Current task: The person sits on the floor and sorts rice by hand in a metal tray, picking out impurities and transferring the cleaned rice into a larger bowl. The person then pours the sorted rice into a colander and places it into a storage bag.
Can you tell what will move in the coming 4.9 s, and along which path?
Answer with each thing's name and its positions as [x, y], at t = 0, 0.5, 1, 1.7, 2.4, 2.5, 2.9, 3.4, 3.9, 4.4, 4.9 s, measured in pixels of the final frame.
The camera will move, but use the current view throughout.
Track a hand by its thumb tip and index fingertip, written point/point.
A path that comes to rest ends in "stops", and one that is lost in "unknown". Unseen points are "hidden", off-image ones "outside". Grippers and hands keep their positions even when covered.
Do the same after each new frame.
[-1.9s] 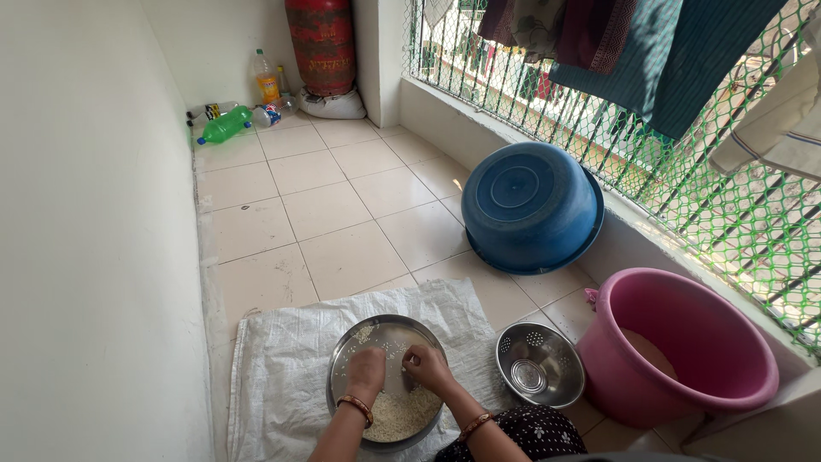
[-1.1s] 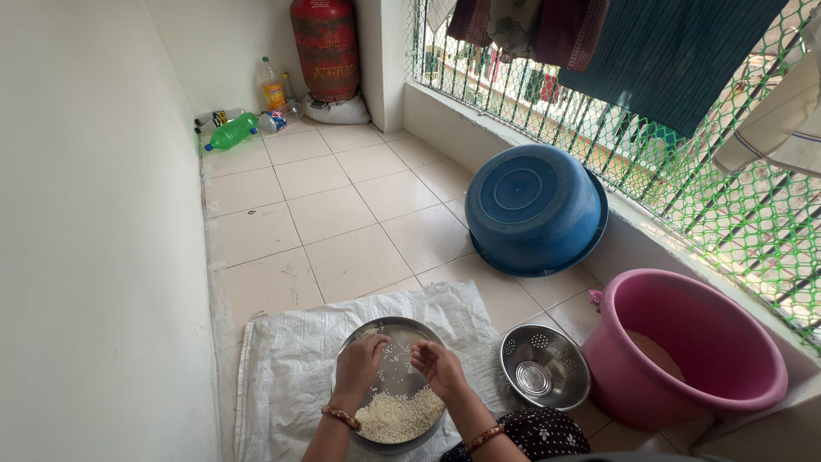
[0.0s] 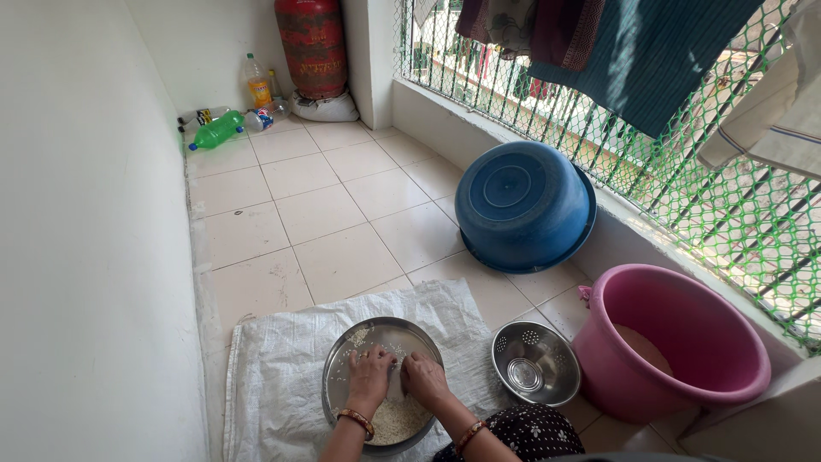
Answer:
left hand: [382, 366]/[393, 359] [385, 368]/[393, 361] [399, 353]/[400, 352] [402, 356]/[404, 361] [371, 350]/[368, 349] [366, 347]/[362, 347] [368, 352]/[364, 354] [368, 352]/[367, 352] [348, 341]/[348, 340] [326, 373]/[318, 373] [329, 375]/[325, 364]
right hand: [403, 372]/[407, 369] [447, 349]/[442, 340] [420, 355]/[421, 349] [417, 350]/[414, 340] [419, 349]/[414, 344] [409, 351]/[407, 347] [401, 349]/[405, 347] [407, 351]/[412, 347] [436, 337]/[437, 332] [417, 357]/[415, 352] [417, 356]/[415, 353]

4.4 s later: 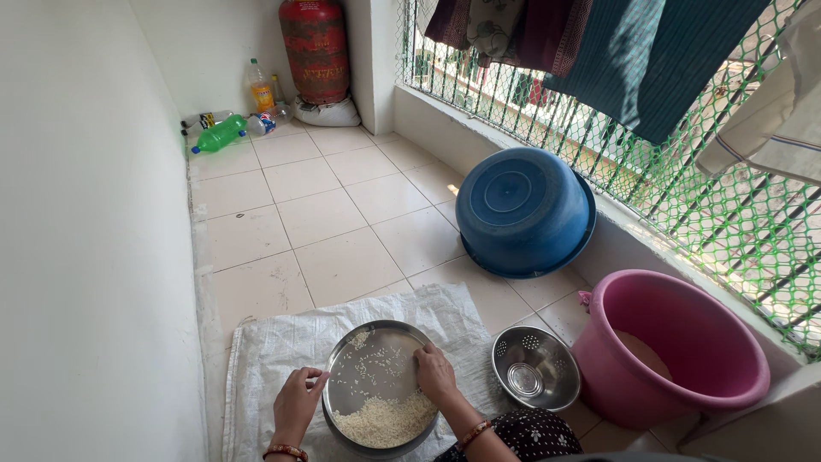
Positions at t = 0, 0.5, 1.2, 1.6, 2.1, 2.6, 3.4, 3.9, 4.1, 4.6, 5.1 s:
pile of white rice: [382, 422] [381, 421] [379, 422] [375, 419] [376, 420] [379, 418] [370, 421] [360, 424] [354, 425] [365, 422] [365, 425]
left hand: [326, 376]/[318, 376] [329, 378]/[324, 367] [330, 377]/[326, 366] [330, 375]/[325, 362] [333, 381]/[328, 362] [355, 386]/[353, 376] [327, 367]/[324, 374] stops
right hand: [416, 360]/[415, 355] [416, 360]/[415, 357] [430, 345]/[435, 343] [422, 367]/[419, 359] [416, 327]/[412, 323] [415, 329]/[405, 336] [399, 332]/[382, 343] [373, 333]/[359, 338] [359, 337]/[345, 342] [403, 334]/[384, 345] [392, 341]/[372, 360]

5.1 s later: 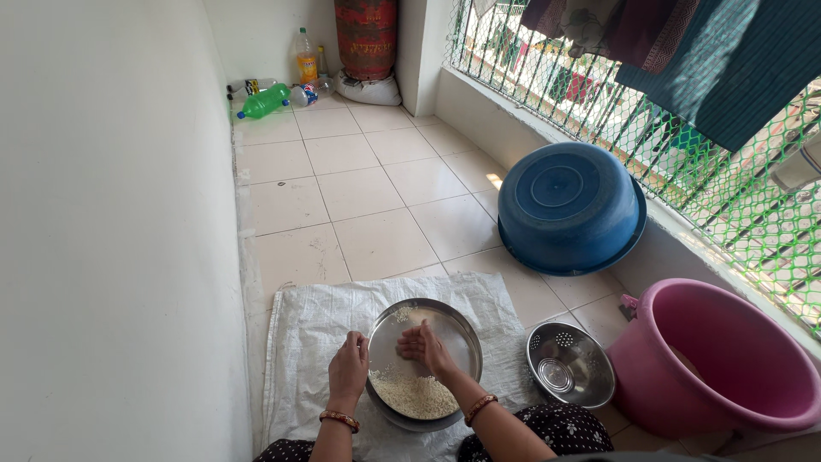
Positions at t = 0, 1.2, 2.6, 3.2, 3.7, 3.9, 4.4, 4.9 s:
left hand: [366, 340]/[361, 341] [373, 345]/[368, 347] [370, 353]/[365, 334] stops
right hand: [427, 321]/[404, 337] [446, 375]/[443, 371] [424, 325]/[420, 313] [381, 327]/[383, 324] [437, 321]/[434, 317] [422, 329]/[411, 321] [397, 340]/[386, 336] [440, 347]/[428, 335]

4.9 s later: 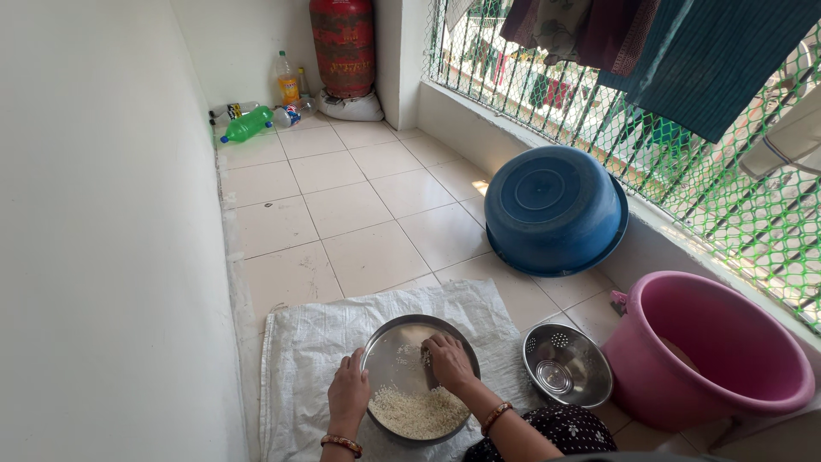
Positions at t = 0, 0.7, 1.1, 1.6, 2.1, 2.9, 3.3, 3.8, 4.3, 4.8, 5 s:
left hand: [366, 372]/[360, 349] [368, 370]/[365, 347] [383, 369]/[386, 363] [379, 368]/[374, 366] [381, 367]/[374, 368] [383, 358]/[380, 358] [386, 353]/[385, 356] [380, 349]/[378, 346] [366, 347]/[363, 347] [369, 353]/[368, 352] [369, 354]/[369, 351]
right hand: [437, 356]/[424, 344] [442, 375]/[416, 362] [424, 367]/[419, 361] [401, 353]/[408, 353] [405, 350]/[409, 346] [425, 334]/[428, 336] [428, 334]/[427, 338] [395, 354]/[395, 352] [396, 340]/[400, 345] [386, 358]/[389, 355] [386, 351]/[389, 350]

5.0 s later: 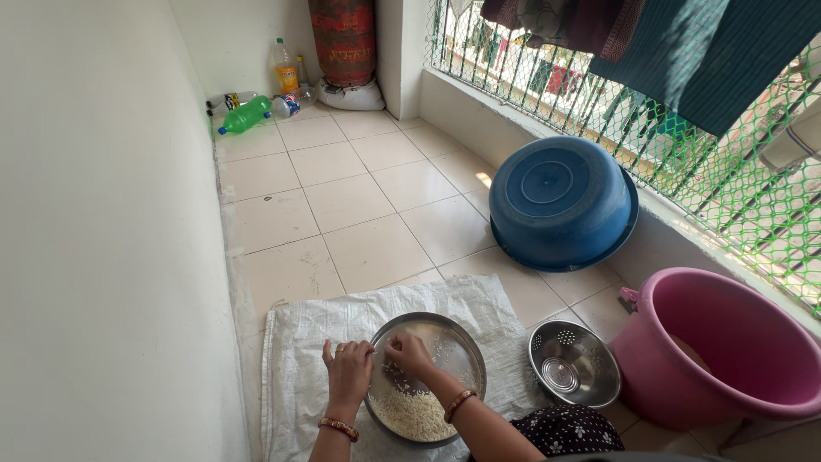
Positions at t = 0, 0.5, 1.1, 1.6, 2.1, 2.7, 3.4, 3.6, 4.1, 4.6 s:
left hand: [371, 354]/[371, 351] [373, 352]/[374, 349] [373, 357]/[374, 351] [380, 356]/[376, 353] [382, 357]/[380, 354] [384, 358]/[377, 358] [385, 355]/[379, 356] [392, 364]/[385, 363] [394, 372]/[391, 370] [411, 371]/[409, 370]
right hand: [387, 350]/[390, 349] [413, 336]/[415, 332] [436, 321]/[435, 324] [435, 342]/[437, 339] [431, 340]/[435, 343] [431, 336]/[433, 340] [421, 358]/[422, 355] [421, 368]/[419, 365] [422, 367]/[424, 368] [426, 365]/[427, 363]

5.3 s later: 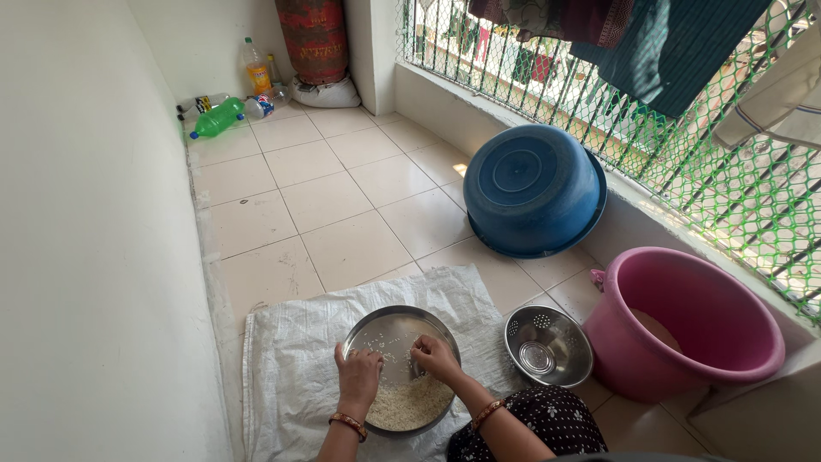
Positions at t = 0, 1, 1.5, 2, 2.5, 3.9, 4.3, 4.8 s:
left hand: [383, 363]/[381, 364] [402, 374]/[400, 374] [396, 367]/[393, 367] [384, 365]/[381, 365] [373, 349]/[367, 351] [390, 354]/[388, 358] [388, 352]/[384, 352] [382, 348]/[380, 348]

